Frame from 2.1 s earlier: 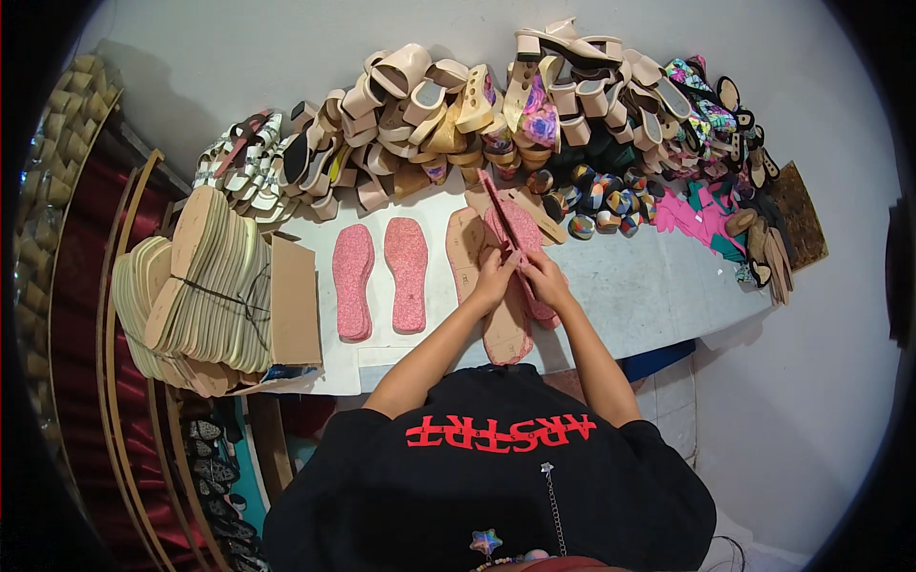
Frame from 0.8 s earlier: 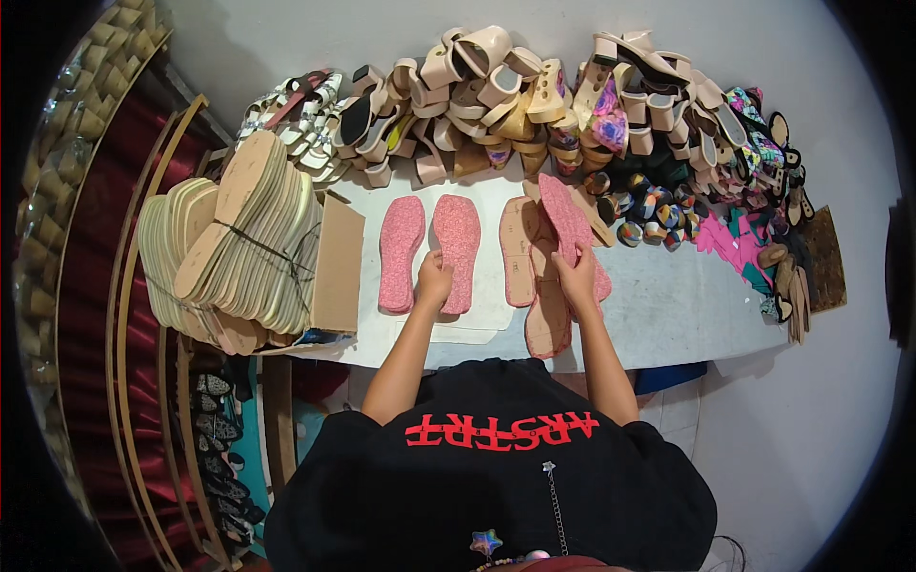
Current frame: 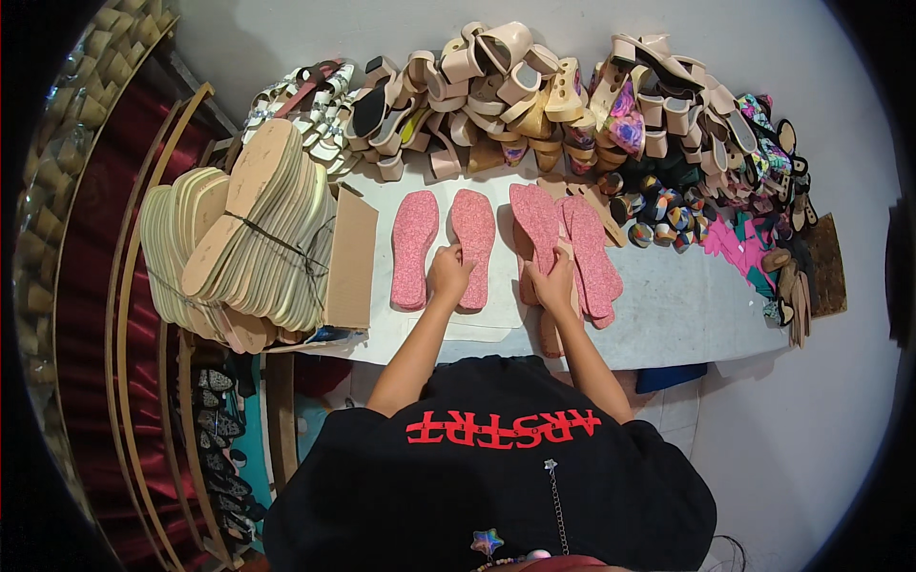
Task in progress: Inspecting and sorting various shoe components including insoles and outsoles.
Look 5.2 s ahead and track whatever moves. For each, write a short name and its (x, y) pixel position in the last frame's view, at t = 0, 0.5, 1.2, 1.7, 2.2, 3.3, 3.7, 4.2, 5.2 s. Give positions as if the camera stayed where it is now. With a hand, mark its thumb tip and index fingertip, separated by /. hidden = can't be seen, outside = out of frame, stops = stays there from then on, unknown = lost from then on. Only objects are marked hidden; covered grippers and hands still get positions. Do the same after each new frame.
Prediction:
pink insole: (538, 232) (528, 214) (472, 227) (473, 247) (476, 250) hidden hidden hidden hidden
pink insole: hidden hidden (545, 225) (544, 237) (538, 234) (473, 248) (474, 248) (474, 248) hidden
pink insole with tan backing: (562, 298) (562, 298) (562, 298) (562, 298) (562, 298) (562, 298) (562, 298) (564, 297) (475, 251)
left hand: (473, 265)/(460, 249) (517, 248)/(517, 247) (463, 247)/(466, 255) (464, 265)/(459, 254) (472, 270)/(462, 261) (473, 280)/(472, 263) (481, 264)/(480, 254) (541, 287)/(536, 281) (467, 243)/(458, 236)
right hand: (529, 263)/(558, 247) (526, 259)/(542, 239) (543, 243)/(528, 243) (547, 253)/(528, 256) (538, 254)/(530, 251) (491, 270)/(499, 252) (525, 282)/(547, 261) (566, 279)/(584, 271) (562, 271)/(564, 259)

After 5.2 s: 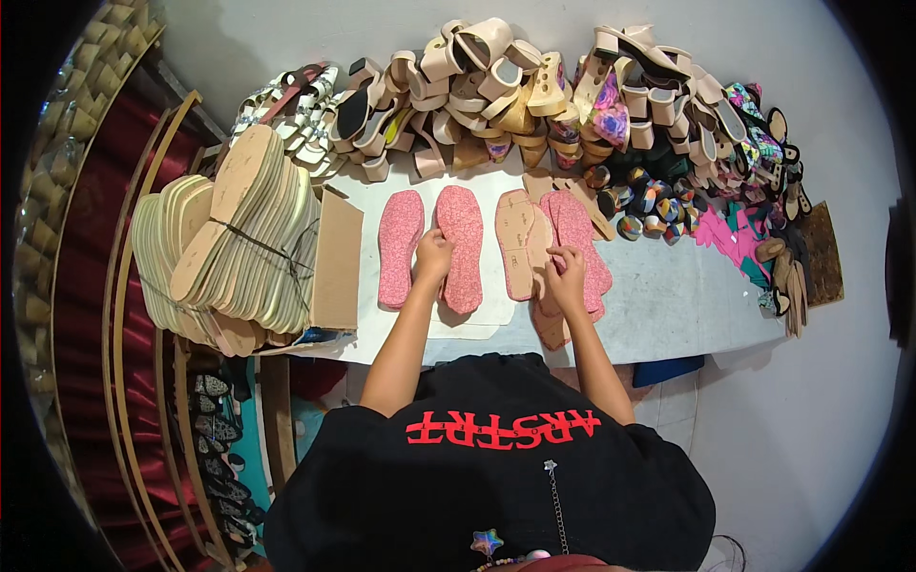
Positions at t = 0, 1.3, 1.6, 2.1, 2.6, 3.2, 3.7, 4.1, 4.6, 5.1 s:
pink insole with tan backing: (517, 243) (517, 243) (517, 243) (517, 243) (510, 235) (482, 226) (461, 243) (456, 244) hidden hidden
pink insole: hidden hidden hidden (591, 233) (558, 250) (537, 228) (497, 218) (489, 225) (459, 245) (456, 240)
bunch of pink insoles: (575, 240) (578, 245) (573, 245) (593, 233) (563, 251) (540, 228) (499, 218) (492, 225) (500, 236) (485, 227)
left hand: (453, 241)/(444, 234) (537, 282)/(523, 247) (560, 307)/(558, 268) (554, 296)/(550, 264) (514, 262)/(506, 238) (467, 249)/(467, 226) (458, 263)/(451, 242) (454, 265)/(441, 242) (456, 248)/(440, 232) (460, 236)/(450, 224)
right hand: (549, 266)/(550, 254) (575, 278)/(600, 266) (566, 284)/(592, 267) (580, 243)/(579, 245) (551, 269)/(551, 262) (519, 254)/(523, 243) (484, 254)/(488, 241) (480, 259)/(486, 249) (482, 265)/(486, 255) (471, 270)/(494, 244)

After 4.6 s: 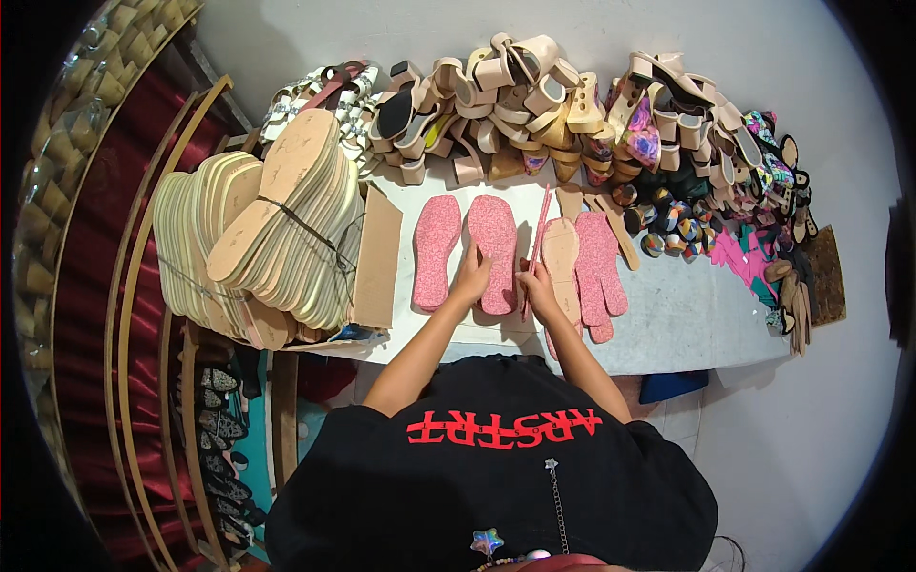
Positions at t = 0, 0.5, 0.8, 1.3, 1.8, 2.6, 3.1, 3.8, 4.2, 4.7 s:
bunch of pink insoles: (537, 246) (524, 236) (496, 234) (448, 239) (456, 241) (435, 243) stops
left hand: (490, 256)/(473, 240) (498, 244)/(486, 232) (487, 240)/(494, 234) (438, 236)/(458, 225) (450, 249)/(472, 248) (431, 251)/(412, 234) (435, 261)/(418, 235) (532, 270)/(530, 255) (561, 288)/(535, 264) (565, 288)/(539, 260)
right hand: (517, 274)/(520, 264) (507, 278)/(529, 254) (485, 274)/(509, 245) (448, 306)/(469, 253) (446, 301)/(462, 263) (494, 284)/(507, 261) (477, 292)/(513, 258) (557, 298)/(599, 275) (576, 299)/(606, 276) (568, 297)/(592, 285)

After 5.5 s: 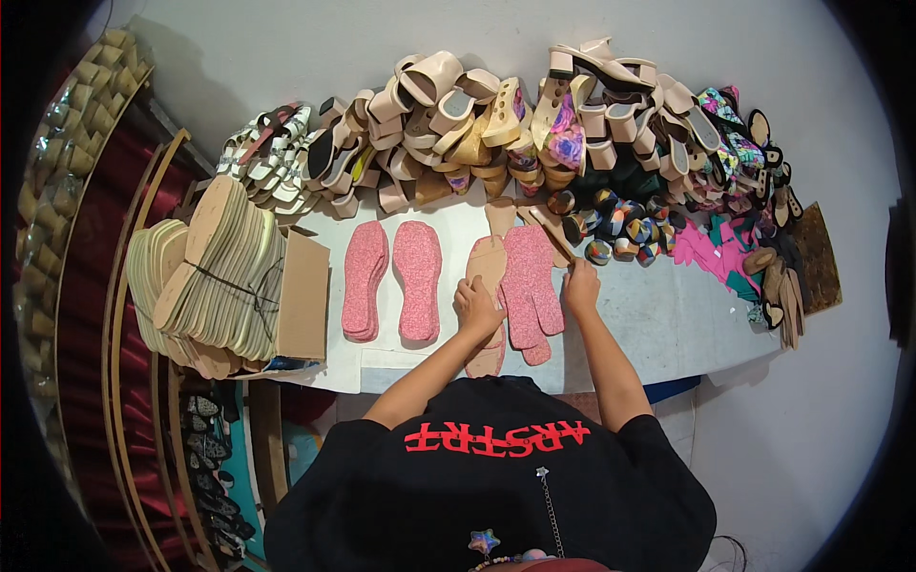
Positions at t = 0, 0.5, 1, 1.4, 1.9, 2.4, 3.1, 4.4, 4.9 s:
pink insole with tan backing: (485, 280) (487, 279) (462, 261) (456, 258) (377, 247) (422, 275) (424, 277) hidden hidden
pink insole with tan backing: (485, 355) (485, 355) (485, 316) (491, 305) (513, 280) (467, 275) (465, 265) (419, 277) (419, 276)
left hand: (502, 310)/(477, 278) (501, 308)/(473, 273) (477, 284)/(459, 270) (476, 282)/(479, 276) (397, 255)/(400, 250) (423, 278)/(409, 266) (424, 272)/(403, 254) (419, 290)/(416, 264) (499, 306)/(497, 290)
right hand: (566, 277)/(574, 262) (557, 264)/(555, 261) (510, 301)/(520, 287) (478, 318)/(492, 292) (497, 290)/(524, 271) (480, 284)/(478, 268) (472, 290)/(484, 264) (439, 307)/(455, 284) (507, 323)/(552, 294)

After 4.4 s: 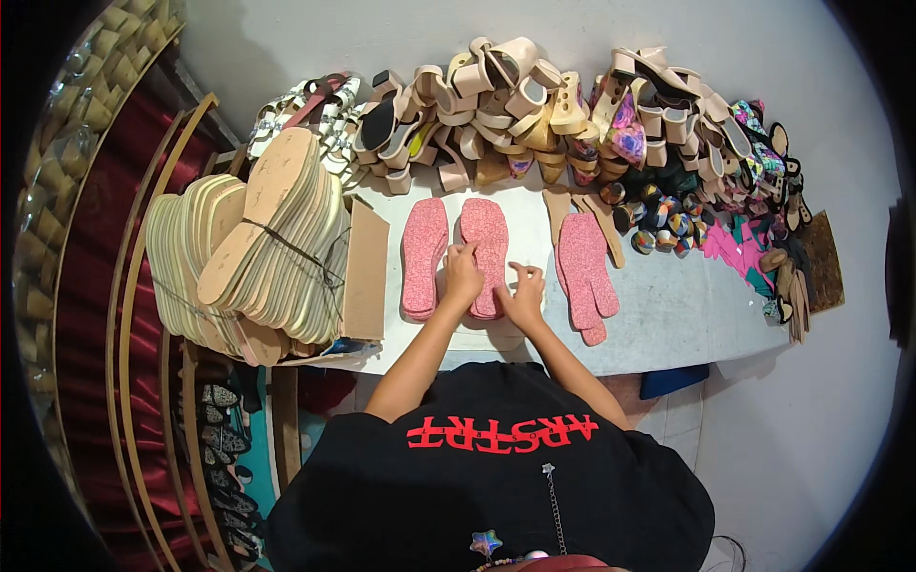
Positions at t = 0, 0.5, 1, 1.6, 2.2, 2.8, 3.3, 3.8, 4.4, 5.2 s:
pink insole: (590, 263) (582, 259) (587, 273) (600, 263) (581, 259) (570, 251) (563, 246) (560, 232) (445, 228) (426, 247)
left hand: (479, 271)/(477, 244) (556, 289)/(552, 274) (558, 286)/(552, 275) (578, 290)/(568, 267) (573, 271)/(566, 266) (572, 262)/(571, 250) (541, 236)/(555, 232) (552, 235)/(559, 228) (444, 239)/(443, 226) (425, 266)/(403, 245)
right hand: (500, 288)/(515, 266) (560, 306)/(601, 279) (575, 297)/(590, 286) (596, 284)/(598, 275) (570, 301)/(592, 273) (573, 297)/(594, 258) (569, 307)/(586, 267) (555, 300)/(574, 260) (441, 305)/(452, 253) (426, 300)/(438, 261)

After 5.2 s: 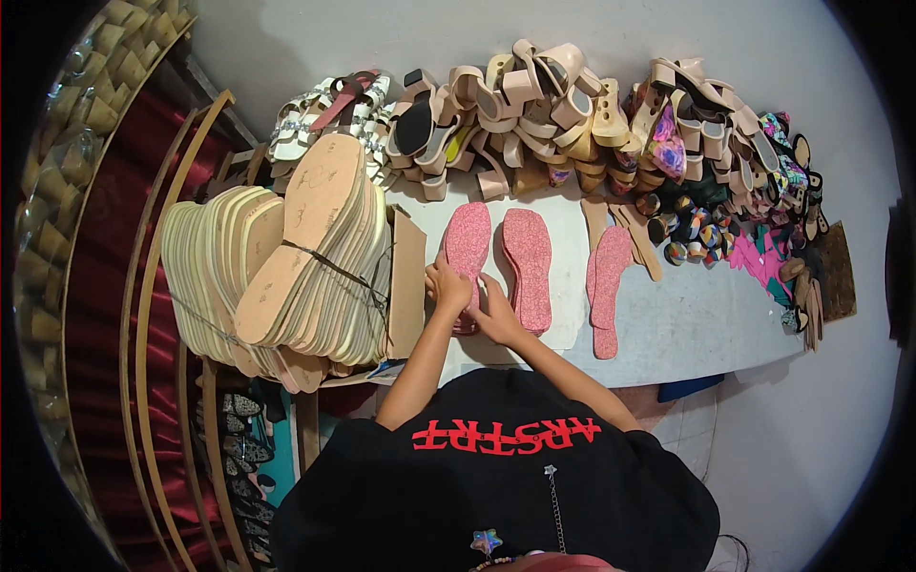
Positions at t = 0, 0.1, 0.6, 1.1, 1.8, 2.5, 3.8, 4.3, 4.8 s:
stack of pink insoles: (464, 286) (464, 286) (464, 286) (464, 286) (464, 286) (464, 286) (467, 268) (469, 268) (489, 253)
pink insole: (608, 290) (608, 290) (608, 290) (606, 284) (568, 251) (509, 254) (468, 260) (470, 259) (498, 257)
left hand: (463, 277)/(439, 254) (464, 276)/(437, 253) (474, 273)/(443, 254) (540, 293)/(540, 273) (545, 278)/(550, 289) (496, 257)/(506, 251) (470, 261)/(440, 272) (466, 258)/(456, 274) (487, 284)/(457, 248)
right hand: (467, 312)/(478, 273) (466, 310)/(480, 275) (491, 297)/(506, 262) (585, 312)/(614, 293) (558, 304)/(582, 271) (521, 323)/(536, 282) (475, 268)/(473, 284) (474, 255)/(461, 267) (483, 275)/(489, 256)

